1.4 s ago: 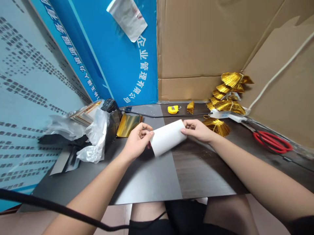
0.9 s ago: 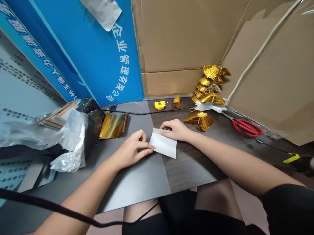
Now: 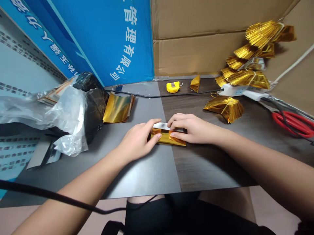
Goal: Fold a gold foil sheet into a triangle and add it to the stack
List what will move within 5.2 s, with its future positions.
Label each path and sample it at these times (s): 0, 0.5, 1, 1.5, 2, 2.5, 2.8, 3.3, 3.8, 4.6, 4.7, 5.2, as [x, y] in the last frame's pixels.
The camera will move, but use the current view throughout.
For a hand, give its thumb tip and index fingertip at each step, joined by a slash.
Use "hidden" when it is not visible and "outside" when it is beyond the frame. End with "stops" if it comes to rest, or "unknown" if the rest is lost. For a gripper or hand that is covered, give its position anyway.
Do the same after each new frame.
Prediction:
gold foil sheet with white backing: [166, 135] [164, 134] [165, 140] [168, 140] stops
left hand: [159, 134]/[160, 122] [152, 131]/[154, 128] [153, 134]/[156, 135] [159, 146]/[164, 144] [164, 146]/[166, 146] [163, 146]/[167, 145] [164, 148]/[167, 150] [164, 152]/[167, 157] [150, 135]/[158, 136] [156, 138]/[163, 138] [157, 140]/[165, 142] [157, 148]/[171, 153]
right hand: [171, 134]/[171, 135] [170, 132]/[165, 134] [167, 138]/[166, 138] [168, 122]/[166, 123] [168, 142]/[164, 138] [168, 142]/[163, 138] [168, 141]/[164, 138] [169, 141]/[165, 139] [169, 142]/[164, 137] [169, 142]/[166, 137] stops

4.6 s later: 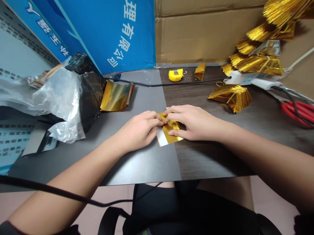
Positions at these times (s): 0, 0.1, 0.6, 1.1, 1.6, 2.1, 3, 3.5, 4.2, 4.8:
left hand: [156, 126]/[163, 127] [158, 129]/[166, 131] [158, 136]/[172, 141] [164, 138]/[168, 144] [163, 137]/[169, 142] [161, 138]/[169, 143] [161, 139]/[169, 145] [160, 139]/[169, 145] [158, 127]/[167, 127] [155, 123]/[161, 125]
right hand: [169, 131]/[167, 126] [169, 132]/[169, 125] [170, 131]/[169, 125] [169, 133]/[166, 123] [178, 134]/[166, 110] [180, 138]/[167, 102] [171, 115]/[165, 98] [168, 106]/[163, 97] [163, 117]/[155, 105] [167, 137]/[154, 120]

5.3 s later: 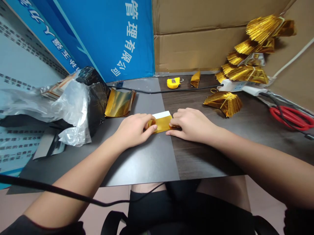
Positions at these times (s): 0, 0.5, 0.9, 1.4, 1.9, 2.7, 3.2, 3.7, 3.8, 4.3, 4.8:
gold foil sheet with white backing: [161, 122] [160, 124] [160, 124] [160, 126] [160, 128] [155, 131] [157, 134] [160, 133] [161, 133] [165, 136] [164, 134]
left hand: [155, 126]/[154, 122] [155, 130]/[147, 123] [154, 129]/[148, 119] [150, 134]/[150, 132] [144, 136]/[155, 137] [143, 147]/[155, 136] [145, 146]/[163, 147] [152, 143]/[159, 142] [154, 143]/[161, 140] [161, 145]/[166, 139] [160, 146]/[168, 142]
right hand: [167, 133]/[175, 129] [166, 133]/[165, 117] [166, 133]/[168, 121] [167, 131]/[167, 129] [172, 133]/[173, 132] [157, 154]/[154, 134] [164, 139]/[158, 133] [162, 142]/[156, 130] [162, 142]/[156, 129] [169, 144]/[158, 131] [169, 142]/[159, 131]

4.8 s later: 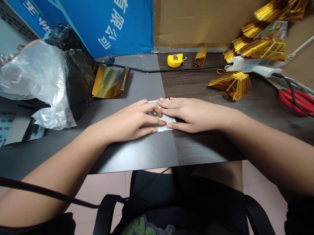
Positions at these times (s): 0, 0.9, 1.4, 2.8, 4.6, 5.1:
left hand: [158, 130]/[167, 126] [157, 130]/[165, 132] [156, 129]/[166, 133] [155, 129]/[163, 133] unknown
right hand: [167, 126]/[156, 114] [166, 128]/[155, 113] [166, 127]/[155, 113] [166, 131]/[157, 103] stops

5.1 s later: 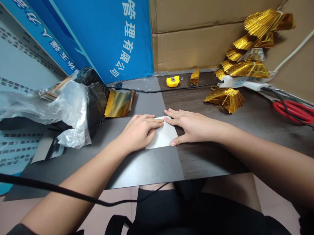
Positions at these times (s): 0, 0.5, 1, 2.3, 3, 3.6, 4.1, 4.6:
gold foil sheet with white backing: [161, 133] [162, 132] [163, 142] [166, 152] stops
left hand: [152, 128]/[164, 124] [154, 128]/[162, 119] [151, 127]/[156, 129] [166, 154]/[169, 148] [170, 173]/[173, 157] stops
right hand: [170, 146]/[162, 118] [171, 144]/[162, 118] [173, 140]/[163, 138] [172, 152]/[167, 153] [171, 150]/[164, 149] [170, 150]/[165, 146] [170, 150]/[165, 145] [170, 150]/[166, 148]

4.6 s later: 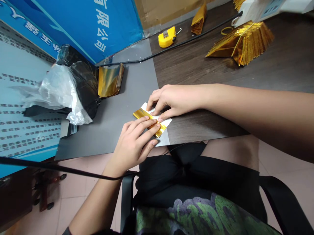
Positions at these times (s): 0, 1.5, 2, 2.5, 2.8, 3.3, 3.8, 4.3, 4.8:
left hand: [156, 140]/[160, 126] [155, 139]/[159, 129] [158, 147]/[158, 132] [156, 146]/[158, 133] [155, 147]/[156, 135] [147, 143]/[153, 137] [135, 129]/[137, 122] [142, 138]/[144, 126] [158, 148]/[157, 134]
right hand: [158, 121]/[155, 119] [150, 118]/[142, 119] [153, 119]/[142, 120] [157, 127]/[144, 122] [154, 132]/[143, 124] [153, 139]/[141, 124] [154, 139]/[139, 118] [155, 137]/[139, 120] [157, 138]/[141, 124]

